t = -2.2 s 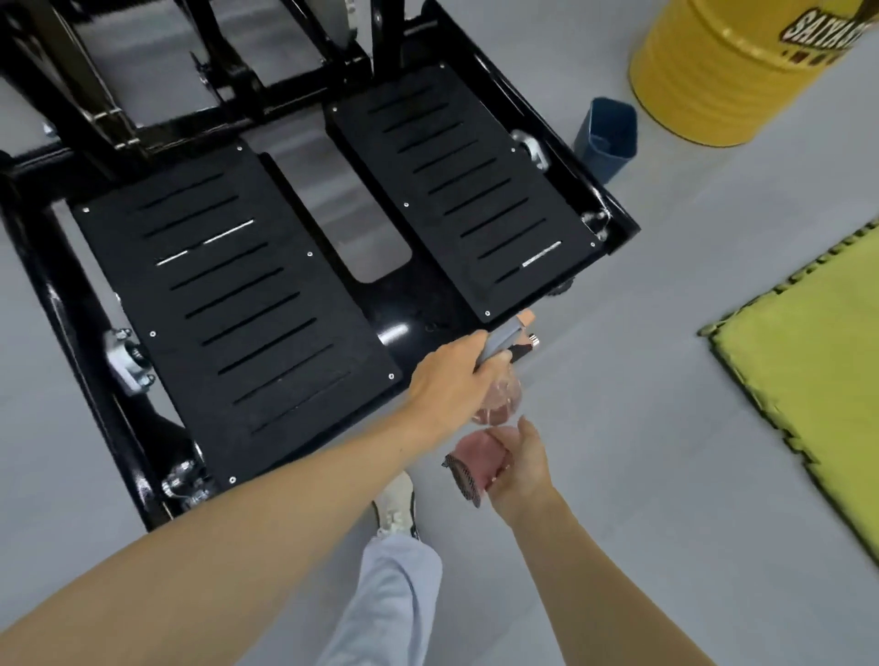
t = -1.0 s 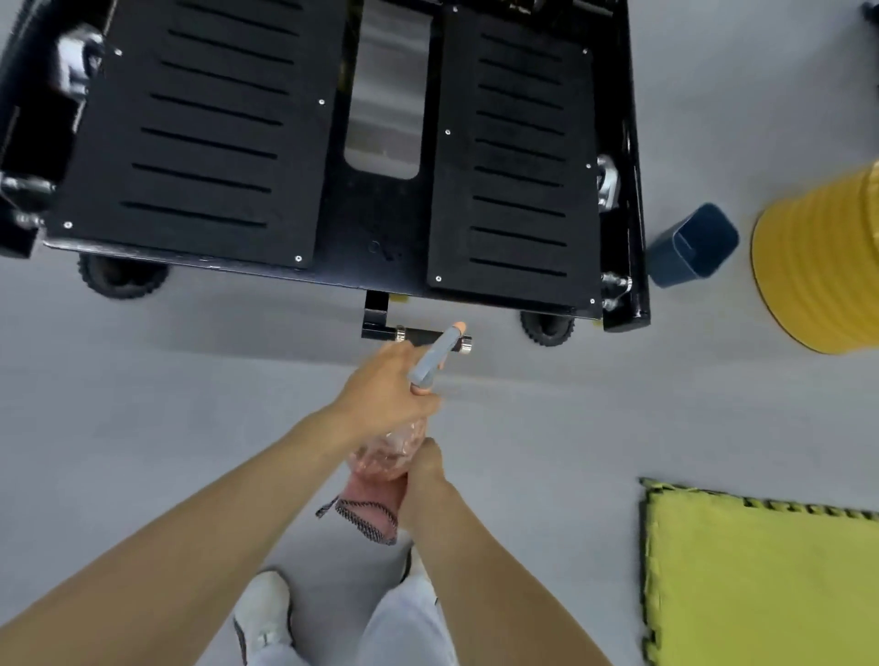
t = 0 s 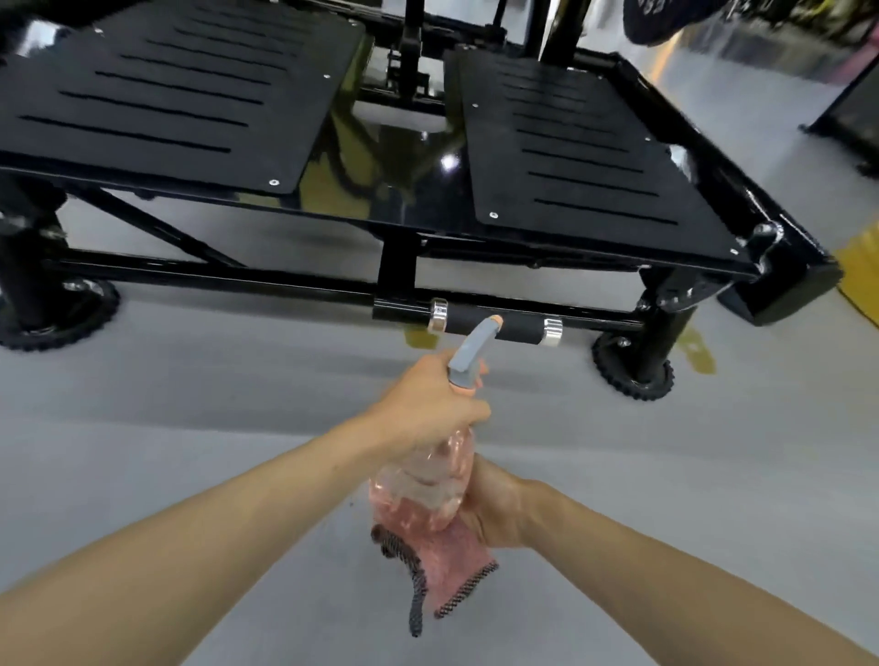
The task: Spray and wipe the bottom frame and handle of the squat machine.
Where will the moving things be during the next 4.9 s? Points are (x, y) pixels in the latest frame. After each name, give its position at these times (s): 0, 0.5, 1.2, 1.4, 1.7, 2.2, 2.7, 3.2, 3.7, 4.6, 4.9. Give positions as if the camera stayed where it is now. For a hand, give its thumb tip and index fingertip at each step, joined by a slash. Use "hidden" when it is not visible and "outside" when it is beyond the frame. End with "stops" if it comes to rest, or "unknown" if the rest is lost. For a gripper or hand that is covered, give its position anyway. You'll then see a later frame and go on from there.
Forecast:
pink spray bottle with grey trigger head: (433, 460) (486, 487) (481, 490) (455, 493) (406, 503) (350, 444) (297, 429) (276, 425) (288, 427) (285, 412) (285, 412)
pink towel with dark trim: (442, 563) (511, 526) (519, 547) (496, 546) (455, 532) (406, 491) (380, 473) (386, 460) (382, 452) (509, 363) (586, 290)
left hand: (481, 414)/(490, 387) (524, 416)/(524, 399) (512, 421)/(507, 391) (490, 421)/(484, 390) (442, 427)/(436, 407) (386, 386)/(378, 363) (320, 379)/(309, 380) (295, 373)/(282, 372) (307, 375)/(287, 380) (502, 375)/(492, 372) (589, 290)/(566, 282)
right hand: (421, 452)/(402, 489) (470, 437)/(446, 457) (483, 441)/(448, 471) (463, 443)/(428, 473) (440, 435)/(405, 471) (404, 405)/(370, 436) (355, 447)/(362, 432) (392, 454)/(411, 396) (392, 460)/(375, 421) (509, 387)/(498, 364) (561, 353)/(569, 325)

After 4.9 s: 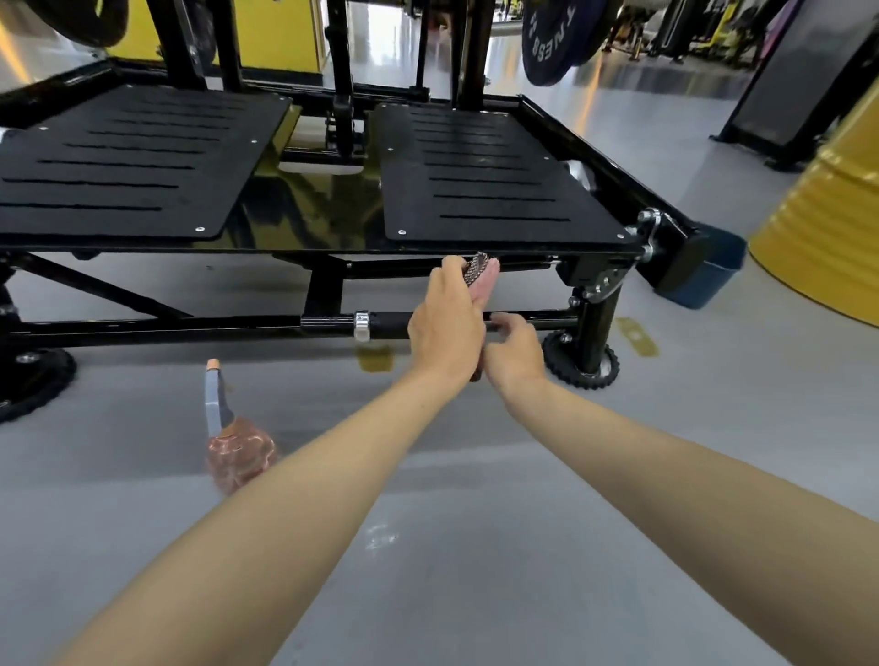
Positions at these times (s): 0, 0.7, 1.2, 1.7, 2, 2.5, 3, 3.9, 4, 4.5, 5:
pink towel with dark trim: (481, 280) (393, 300) (404, 296) (476, 304) (474, 310) (398, 329) (382, 366) (469, 378) (462, 375) (397, 369) (370, 359)
left hand: (482, 280)/(464, 276) (367, 321)/(365, 296) (380, 311)/(378, 301) (468, 308)/(461, 296) (453, 373)/(467, 330) (362, 380)/(371, 338) (360, 357)/(373, 347) (461, 361)/(469, 352) (451, 363)/(463, 350) (378, 367)/(388, 346) (370, 337)/(372, 335)
right hand: (479, 343)/(486, 319) (470, 329)/(459, 307) (470, 334)/(458, 305) (477, 330)/(457, 324) (463, 312)/(450, 319) (486, 338)/(459, 307) (476, 336)/(460, 306) (483, 345)/(454, 314) (485, 343)/(456, 311) stops

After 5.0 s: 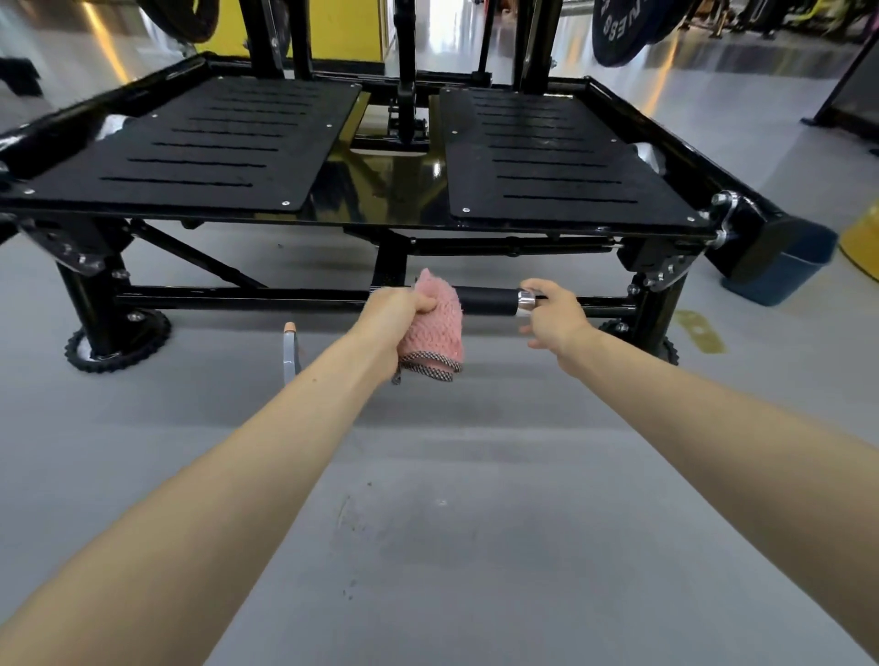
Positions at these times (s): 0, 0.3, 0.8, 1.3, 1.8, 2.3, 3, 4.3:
pink towel with dark trim: (433, 327) (459, 252) (410, 288) (473, 287) (488, 279) (472, 291) (532, 334) (390, 306)
left hand: (434, 307)/(436, 305) (437, 255)/(441, 251) (481, 266)/(473, 281) (542, 284)/(540, 297) (547, 315)/(548, 306) (500, 334)/(521, 328) (557, 308)/(546, 314) (425, 269)/(424, 286)
right hand: (540, 316)/(517, 286) (536, 318)/(518, 285) (549, 316)/(523, 285) (548, 326)/(538, 307) (570, 315)/(560, 307) (552, 313)/(542, 309) (563, 319)/(557, 325) (468, 308)/(456, 288)

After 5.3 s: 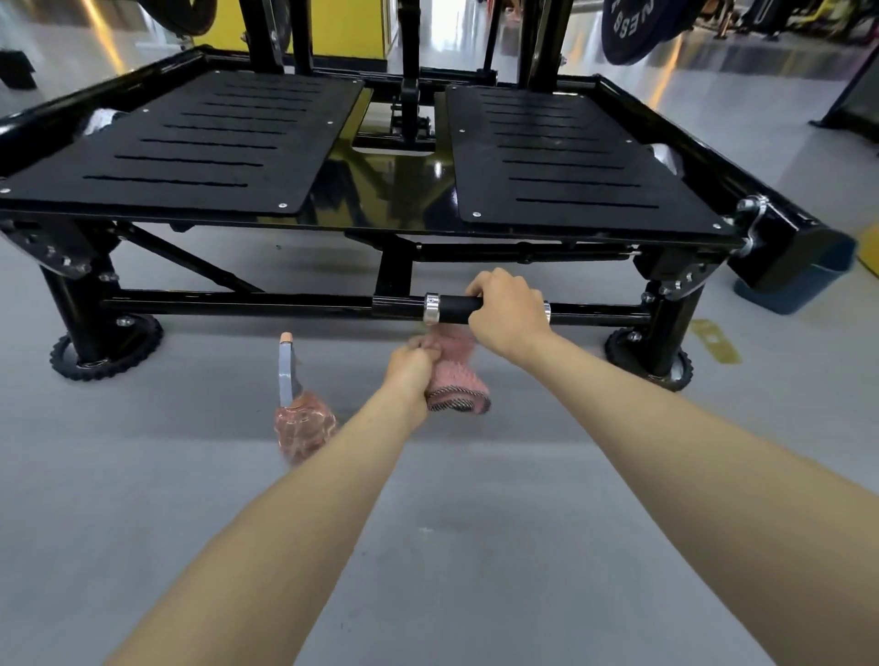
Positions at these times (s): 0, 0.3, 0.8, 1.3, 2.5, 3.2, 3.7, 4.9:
pink towel with dark trim: (455, 373) (435, 345) (406, 363) (342, 337) (404, 250) (392, 270) (372, 277) (392, 334)
left hand: (439, 353)/(448, 341) (432, 327)/(434, 315) (399, 345)/(412, 332) (394, 300)/(414, 285) (393, 259)/(402, 256) (367, 280)/(388, 256) (375, 239)/(396, 249) (396, 316)/(390, 309)
right hand: (484, 313)/(467, 291) (485, 313)/(467, 294) (479, 316)/(470, 292) (468, 320)/(469, 298) (416, 312)/(459, 305) (422, 311)/(454, 303) (432, 311)/(464, 310) (437, 309)/(464, 304)

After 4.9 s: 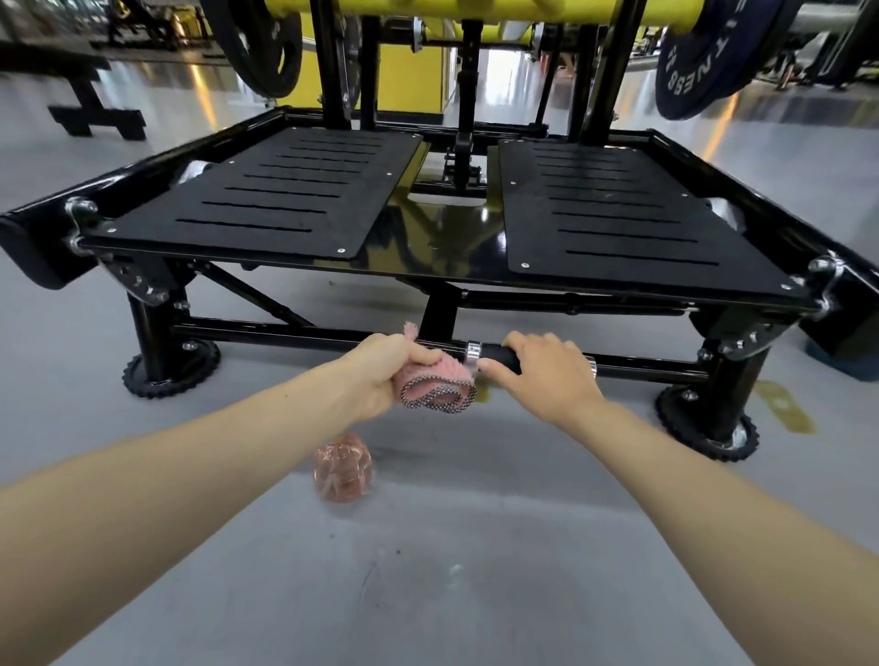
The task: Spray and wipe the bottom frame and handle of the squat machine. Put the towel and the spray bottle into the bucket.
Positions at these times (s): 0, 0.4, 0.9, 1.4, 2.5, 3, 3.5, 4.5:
pink spray bottle with grey trigger head: (342, 460) (342, 460) (342, 460) (342, 460) (307, 487) hidden hidden outside
pink towel with dark trim: (434, 379) (469, 345) (420, 331) (312, 369) (308, 478) (336, 309) outside outside
left hand: (440, 361)/(433, 353) (453, 360)/(474, 330) (380, 366)/(434, 308) (294, 364)/(311, 340) (330, 446)/(323, 451) (426, 249)/(382, 301) outside outside
right hand: (480, 356)/(508, 353) (480, 359)/(513, 359) (485, 360)/(511, 353) (397, 430)/(396, 416) (355, 516)/(350, 477) (503, 401)/(482, 308) outside outside

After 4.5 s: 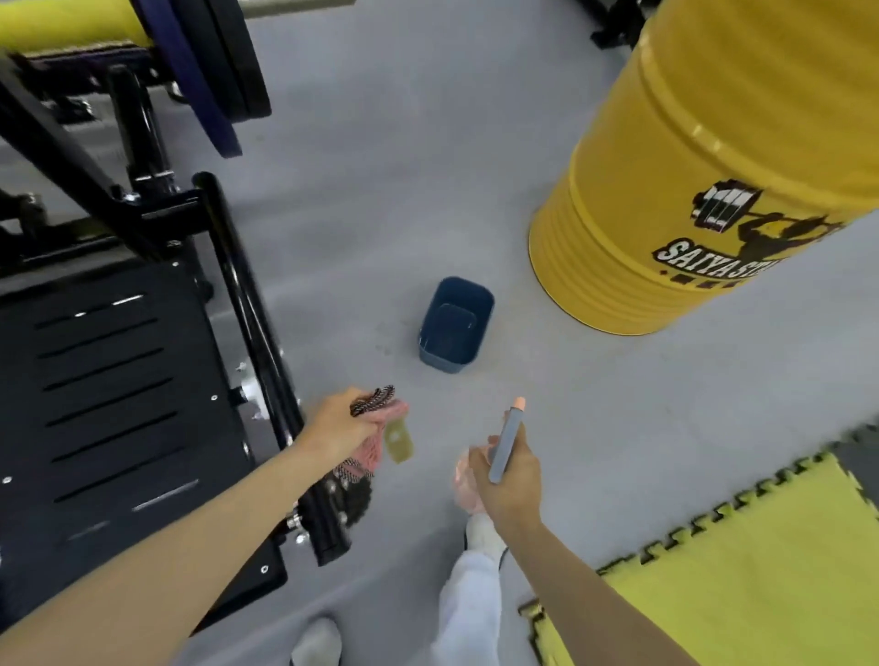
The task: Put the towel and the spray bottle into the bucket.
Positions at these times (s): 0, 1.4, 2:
pink spray bottle with grey trigger head: (483, 470) (471, 307) (459, 316)
pink towel with dark trim: (368, 437) (454, 318) (441, 329)
left hand: (377, 421)/(381, 398) (452, 318)/(447, 316) (449, 337)/(448, 335)
right hand: (480, 444)/(492, 431) (468, 311)/(473, 296) (454, 321)/(460, 300)

